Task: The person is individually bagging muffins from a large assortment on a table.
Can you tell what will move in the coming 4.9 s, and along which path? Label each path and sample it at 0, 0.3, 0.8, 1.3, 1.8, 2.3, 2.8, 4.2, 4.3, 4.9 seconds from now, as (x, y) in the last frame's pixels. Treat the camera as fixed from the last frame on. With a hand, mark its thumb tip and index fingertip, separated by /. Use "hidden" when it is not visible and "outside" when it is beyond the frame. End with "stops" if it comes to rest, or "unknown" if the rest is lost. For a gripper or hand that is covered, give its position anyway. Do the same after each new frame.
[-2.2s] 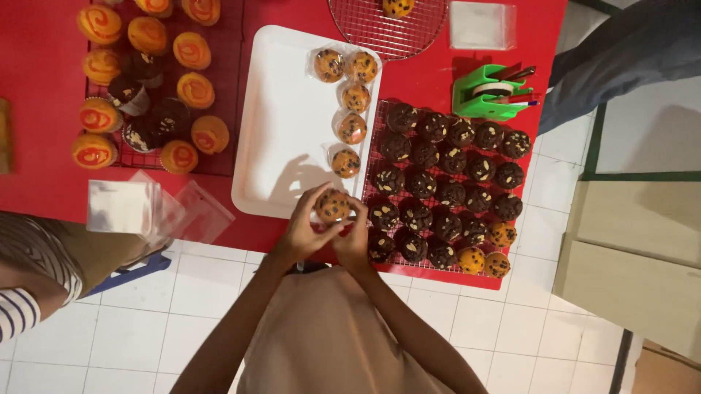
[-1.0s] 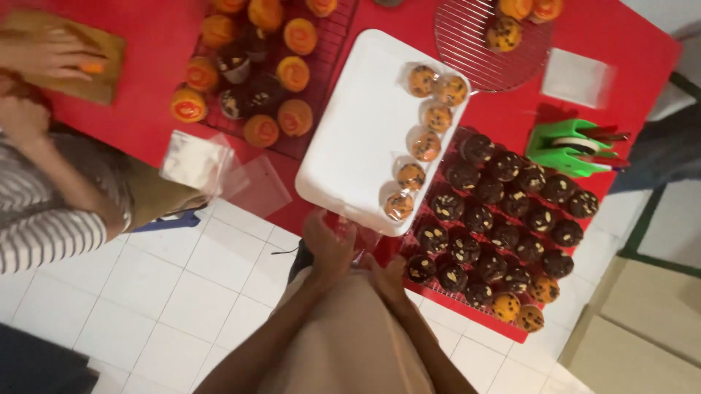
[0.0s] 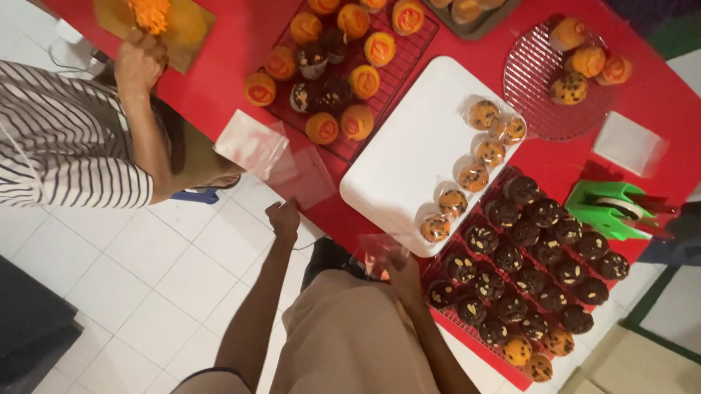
crinkled clear plastic bag: (381, 254) (356, 248) (356, 272) (420, 296) hidden hidden hidden hidden hidden hidden
clear plastic bag: (303, 177) (343, 237) (353, 270) (419, 295) hidden hidden hidden hidden hidden hidden
clear plastic bag: hidden hidden hidden hidden hidden hidden hidden (414, 249) (440, 269) (489, 272)
left hand: (293, 194)/(279, 202) (328, 252)/(330, 244) (356, 264)/(352, 261) (422, 304)/(419, 301) (425, 276)/(419, 271) (435, 312)/(438, 292) (353, 275)/(365, 271) (401, 235)/(400, 230) (428, 255)/(426, 247) (490, 277)/(487, 270)
right hand: (376, 258)/(383, 251) (358, 252)/(361, 238) (351, 283)/(366, 271) (415, 310)/(424, 302) (441, 350)/(429, 337) (407, 375)/(408, 371) (417, 355)/(415, 350) (442, 276)/(442, 259) (463, 285)/(465, 270) (499, 277)/(496, 264)

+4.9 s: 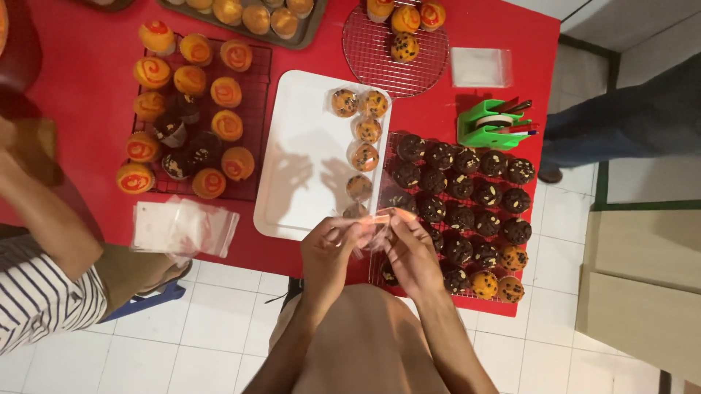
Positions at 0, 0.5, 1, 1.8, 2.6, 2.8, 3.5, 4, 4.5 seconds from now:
clear plastic bag: (375, 222) (367, 220) (368, 209) (398, 210) (403, 224) (399, 231) (407, 237) (404, 248) (393, 241)
left hand: (362, 226)/(362, 222) (367, 222)/(368, 219) (373, 223)/(376, 214) (401, 255)/(413, 240) (389, 235)/(390, 224) (378, 237)/(377, 229) (375, 235)/(385, 247) (406, 263)/(404, 203) (375, 239)/(385, 204)
right hand: (394, 222)/(388, 212) (377, 248)/(388, 228) (382, 231)/(382, 225) (414, 218)/(405, 229) (417, 219)/(396, 217) (414, 231)/(398, 217) (436, 239)/(431, 236) (417, 246)/(412, 246) (421, 245)/(404, 248)

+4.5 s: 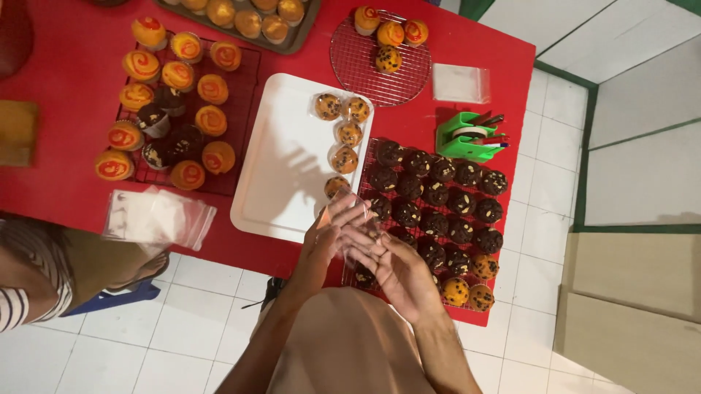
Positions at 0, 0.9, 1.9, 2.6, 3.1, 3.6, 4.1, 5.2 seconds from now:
clear plastic bag: (356, 230) (353, 228) (377, 240) (383, 243) (363, 256) (376, 254) (356, 248) (362, 246)
left hand: (338, 227)/(351, 196) (315, 215)/(340, 196) (345, 238)/(353, 249) (357, 252)/(363, 268) (295, 278)/(352, 213) (334, 243)/(337, 243) (300, 251)/(353, 203) (306, 248)/(363, 200)
right hand: (382, 234)/(366, 236) (388, 240)/(379, 246) (402, 244)/(400, 254) (417, 255)/(395, 253) (395, 268)/(369, 229) (404, 269)/(380, 228) (409, 264)/(381, 222) (415, 256)/(384, 217)

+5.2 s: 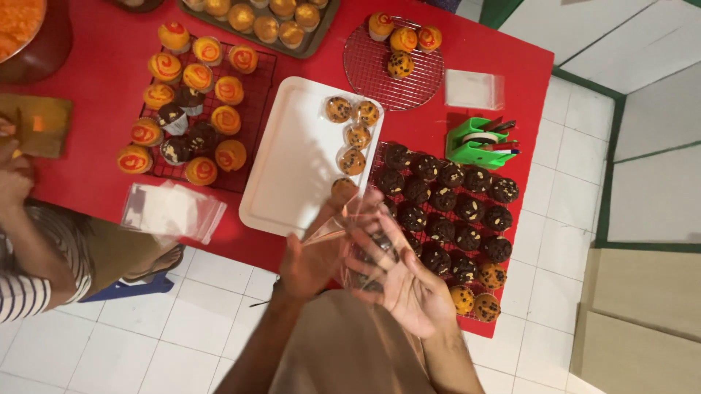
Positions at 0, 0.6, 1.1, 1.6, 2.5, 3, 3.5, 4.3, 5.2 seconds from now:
clear plastic bag: (353, 239) (362, 226) (357, 219) (424, 251) (445, 254) (450, 253) (442, 251) (409, 251) (392, 236)
chocolate chip muffin in white paper liner: (486, 308) (486, 308) (486, 308) (486, 308) (525, 339) (474, 350) (463, 348) (445, 340) (413, 287)
left hand: (294, 236)/(355, 193) (329, 216)/(358, 182) (319, 191)/(359, 175) (398, 215)/(433, 213) (423, 221)/(454, 211) (449, 246)/(475, 225) (442, 244)/(471, 226) (408, 243)/(431, 226) (387, 231)/(405, 206)
right hand: (406, 252)/(379, 213) (403, 250)/(363, 229) (475, 318)/(481, 311) (482, 309)/(517, 297) (500, 356)/(536, 322) (478, 387)/(477, 301) (466, 384)/(451, 304) (467, 359)/(409, 293) (421, 317)/(393, 266)

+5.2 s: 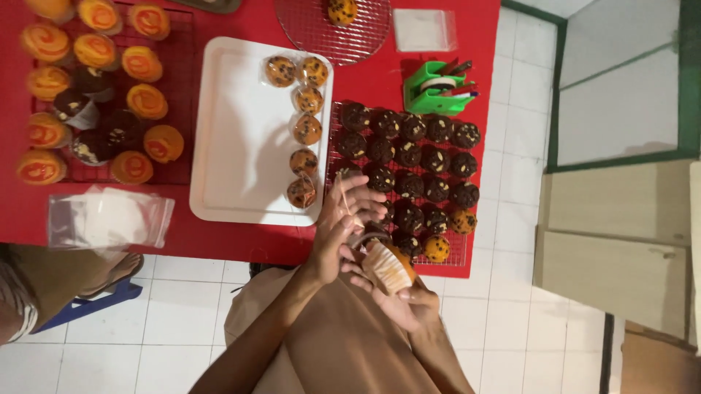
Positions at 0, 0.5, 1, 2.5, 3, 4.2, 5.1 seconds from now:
clear plastic bag: (357, 217) (357, 221) (357, 220) (363, 222) (375, 229) (374, 254) (353, 220)
chocolate chip muffin in white paper liner: (388, 265) (406, 255) (398, 256) (421, 263) (438, 277) (456, 287) (444, 291)
left hand: (351, 216)/(367, 182) (343, 207)/(366, 176) (351, 211)/(369, 181) (330, 235)/(358, 211) (372, 253)/(387, 261) (328, 235)/(377, 227) (324, 219)/(350, 174)
right hand: (399, 296)/(364, 245) (411, 282)/(386, 233) (404, 281)/(386, 235) (414, 293)/(416, 231) (440, 315)/(426, 242) (462, 324)/(435, 252) (436, 331)/(431, 248)

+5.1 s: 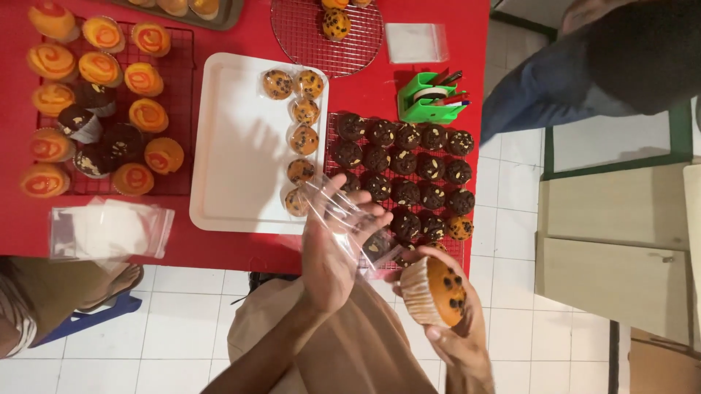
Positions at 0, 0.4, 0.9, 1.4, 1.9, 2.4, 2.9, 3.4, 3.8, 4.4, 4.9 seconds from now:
clear plastic bag: (345, 224) (341, 234) (343, 234) (354, 227) (391, 208) (405, 198) (406, 196) (421, 191) (425, 191) (428, 188) (445, 179)
chocolate chip muffin in white paper liner: (434, 291) (403, 285) (394, 288) (403, 284) (420, 277) (425, 263) (426, 263) (431, 263) (438, 266) (439, 256) (447, 254)
left hand: (317, 223)/(342, 180) (340, 242)/(361, 182) (362, 261)/(366, 198) (395, 255)/(382, 197) (380, 256)/(369, 190) (394, 283)/(390, 278) (387, 281)/(386, 276) (377, 260)/(381, 264) (385, 254)/(387, 251) (408, 257)/(405, 255) (417, 249)/(426, 250)
right hand: (426, 331)/(421, 250) (395, 325)/(418, 256) (390, 323)/(414, 262) (397, 319)/(439, 234) (406, 310)/(444, 246) (406, 290)/(456, 238) (405, 289)/(459, 239) (406, 284)/(467, 241) (413, 285)/(472, 244) (410, 275)/(477, 269) (412, 275)/(482, 269)

